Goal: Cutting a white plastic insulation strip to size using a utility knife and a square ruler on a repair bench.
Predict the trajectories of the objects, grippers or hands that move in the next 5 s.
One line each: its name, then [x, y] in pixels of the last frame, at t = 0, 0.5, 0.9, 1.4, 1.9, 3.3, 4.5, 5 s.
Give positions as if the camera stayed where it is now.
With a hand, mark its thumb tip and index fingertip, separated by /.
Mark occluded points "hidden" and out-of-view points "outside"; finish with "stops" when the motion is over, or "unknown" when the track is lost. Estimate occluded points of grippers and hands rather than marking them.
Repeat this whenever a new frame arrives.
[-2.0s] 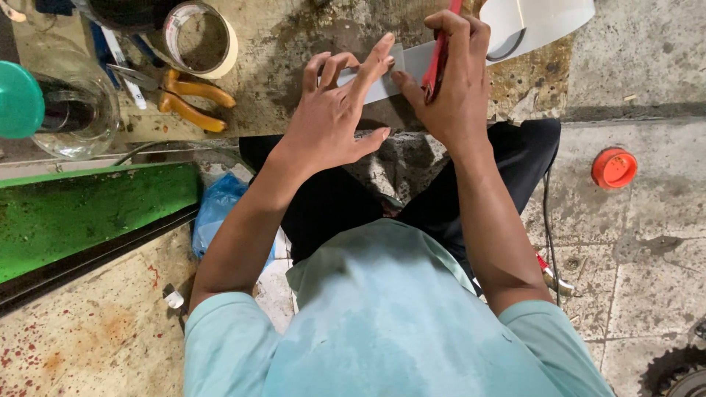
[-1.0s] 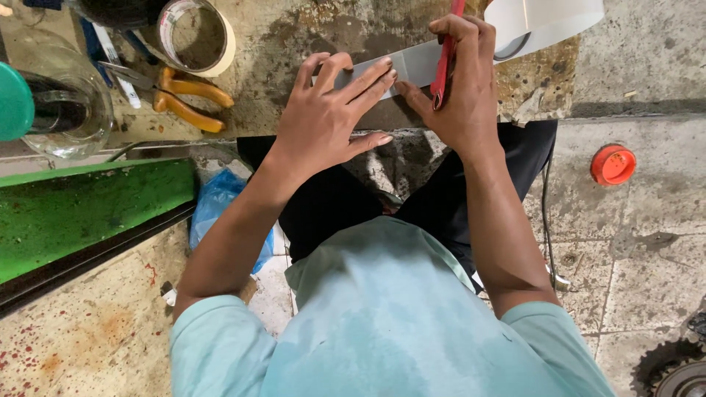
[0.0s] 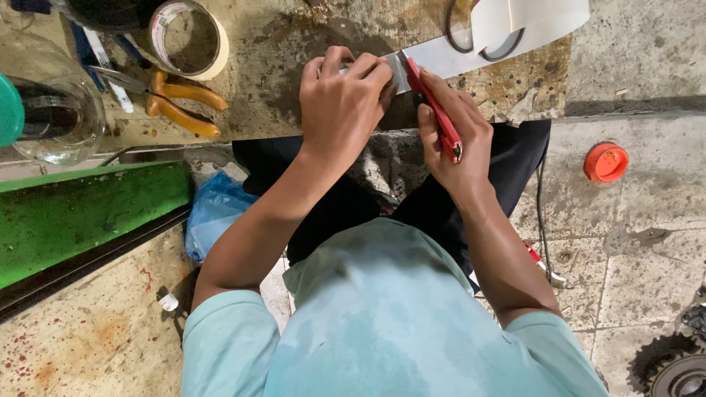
red utility knife: [431, 105] [421, 109] [430, 149] [427, 146] [563, 123] [637, 153] [451, 57] [450, 68]
long white plastic insulation strip: [480, 50] [475, 54] [469, 54] [465, 51] [463, 51] [464, 54] [500, 45] [501, 54]
small translucent plastic template piece: [396, 73] [393, 74] hidden hidden hidden hidden [417, 64] [412, 67]
left hand: [377, 84]/[378, 73] [374, 83]/[380, 72] [383, 80]/[384, 71] [381, 78]/[384, 66] [384, 76]/[385, 67] [379, 83]/[378, 71] [330, 284]/[359, 194] [408, 88]/[440, 75]
right hand: [424, 111]/[428, 74] [414, 116]/[415, 73] [421, 156]/[424, 114] [413, 160]/[424, 116] [529, 135]/[550, 117] [632, 139]/[673, 149] [411, 70]/[451, 28] [424, 90]/[446, 41]

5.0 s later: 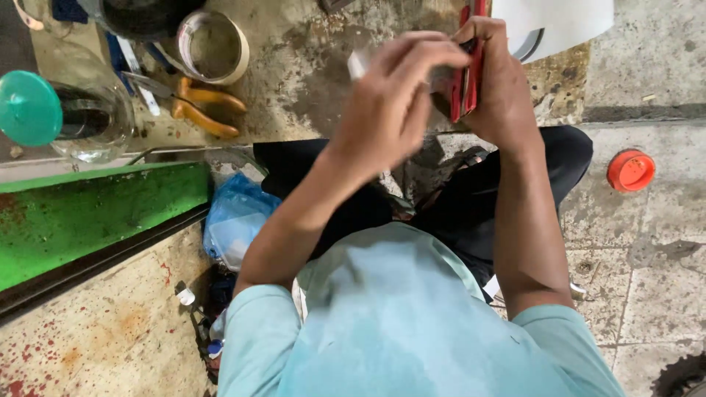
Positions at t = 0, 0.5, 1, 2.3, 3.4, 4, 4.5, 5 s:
red utility knife: [468, 64] [466, 56] [475, 63] [461, 66] [469, 65] [473, 97] [457, 98] [455, 138]
long white plastic insulation strip: [518, 50] [452, 59] [445, 64] [441, 61] [448, 62] [479, 60] [467, 60] [459, 61]
left hand: [426, 81]/[458, 67] [395, 98]/[420, 83] [395, 110]/[419, 78] [395, 94]/[413, 68] [412, 84]/[414, 66] [416, 74]/[414, 57] [412, 72]/[408, 62] [411, 71]/[410, 65]
right hand: [441, 87]/[464, 37] [440, 64]/[471, 15] [442, 57]/[474, 23] [422, 85]/[463, 29] [422, 82]/[471, 26] [467, 91]/[466, 59] [442, 90]/[447, 56] [443, 128]/[446, 94]

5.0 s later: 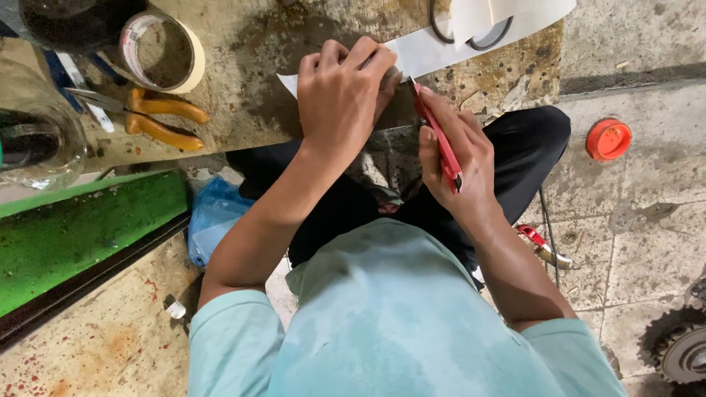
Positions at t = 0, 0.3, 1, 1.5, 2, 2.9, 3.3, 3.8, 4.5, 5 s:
red utility knife: [437, 135] [446, 127] [432, 50] [441, 38] [437, 57] [460, 89] [442, 99] [447, 103] [432, 110] [458, 129]
long white plastic insulation strip: [436, 49] [438, 46] [412, 63] [411, 66] [417, 63] [422, 66] [441, 52] [445, 52] [442, 54] [435, 55]
left hand: [385, 62]/[384, 56] [365, 74]/[379, 53] [375, 106]/[373, 49] [397, 119]/[399, 76] [396, 123]/[393, 68] [396, 110]/[392, 76] [398, 128]/[393, 73] [392, 130]/[391, 75] [362, 101]/[390, 73] [361, 107]/[392, 69]
right hand: [424, 124]/[425, 88] [431, 127]/[433, 87] [396, 66]/[426, 18] [405, 37]/outside [401, 81]/[429, 20] [454, 85]/[456, 46] [436, 95]/[442, 62] [438, 97]/[444, 64] [420, 110]/[429, 73] [435, 133]/[450, 92]

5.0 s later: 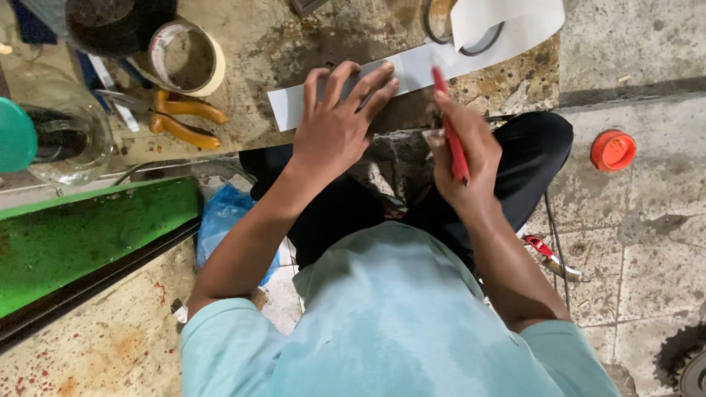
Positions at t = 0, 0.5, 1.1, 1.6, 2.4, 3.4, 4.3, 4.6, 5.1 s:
red utility knife: [450, 127] [416, 57] [434, 49] [434, 55] [433, 57] [433, 55] [427, 104] [420, 109] [430, 141]
long white plastic insulation strip: [428, 64] [400, 71] [409, 65] [407, 68] [409, 69] [409, 68] [436, 60] stops
small translucent plastic template piece: hidden [381, 75] [396, 81] stops
left hand: [362, 113]/[390, 77] [377, 133]/[378, 53] [384, 149]/[388, 84] [385, 143]/[383, 79] [381, 136]/[383, 79] [382, 81]/[381, 77] [378, 86]/[382, 69] [381, 81]/[382, 71] [382, 80]/[385, 70]
right hand: [430, 132]/[441, 92] [381, 86]/[404, 38] [397, 60]/[426, 22] [397, 83]/[421, 31] [396, 83]/[420, 34] [403, 83]/[420, 35] [422, 106]/[424, 73] [412, 113]/[415, 73] [426, 149]/[429, 113]

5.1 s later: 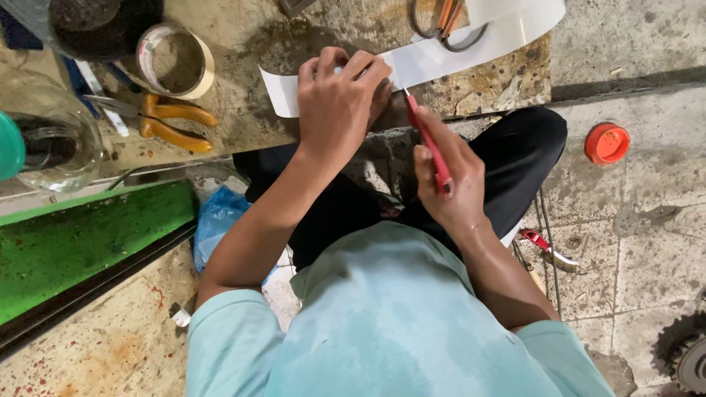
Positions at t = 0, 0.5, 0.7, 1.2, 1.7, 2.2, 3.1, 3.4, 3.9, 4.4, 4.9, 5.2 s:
red utility knife: [428, 141] [431, 53] [439, 50] [451, 45] [450, 49] [447, 49] [445, 50] [470, 77] [437, 108] [425, 120] [438, 147] [445, 58]
long white plastic insulation strip: [432, 61] [410, 68] [415, 67] [420, 61] [420, 66] [420, 66] [419, 62] [429, 68] [440, 63] [438, 69] [438, 65] [418, 73]
small translucent plastic template piece: [392, 75] [391, 76] [391, 76] [401, 90] [402, 75] [400, 74] [398, 71] hidden hidden hidden hidden hidden
left hand: [378, 78]/[382, 69] [353, 93]/[388, 48] [361, 93]/[384, 59] [382, 108]/[398, 80] [386, 106]/[394, 67] [384, 106]/[392, 68] [393, 79]/[390, 69] [392, 78]/[390, 72] [386, 78]/[388, 69] [380, 76]/[387, 67] [387, 81]/[391, 70] [389, 91]/[388, 75]
right hand: [423, 149]/[427, 113] [382, 88]/[420, 29] [395, 80]/[430, 19] [411, 67]/[444, 17] [409, 81]/[444, 19] [402, 86]/[441, 19] [403, 78]/[437, 18] [469, 82]/[473, 46] [430, 115]/[435, 76] [420, 128]/[424, 84] [428, 156]/[441, 114] [424, 85]/[426, 47]

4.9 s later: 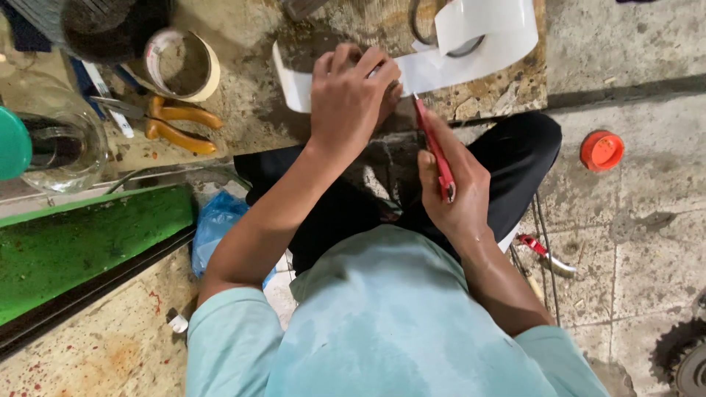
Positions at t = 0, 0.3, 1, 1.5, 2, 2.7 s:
red utility knife: [435, 148] [440, 61] [451, 41] [451, 50] [450, 50] [443, 52]
long white plastic insulation strip: [435, 68] [415, 76] [416, 72] [418, 73] [419, 72] [414, 77]
left hand: [384, 85]/[389, 74] [387, 93]/[386, 78] [379, 123]/[397, 110] [376, 124]/[392, 76] [382, 122]/[397, 79] [386, 116]/[391, 80]
right hand: [425, 156]/[437, 115] [421, 88]/[422, 50] [403, 71]/[436, 25] [405, 90]/[433, 37] [411, 91]/[434, 37] [398, 98]/[424, 43]

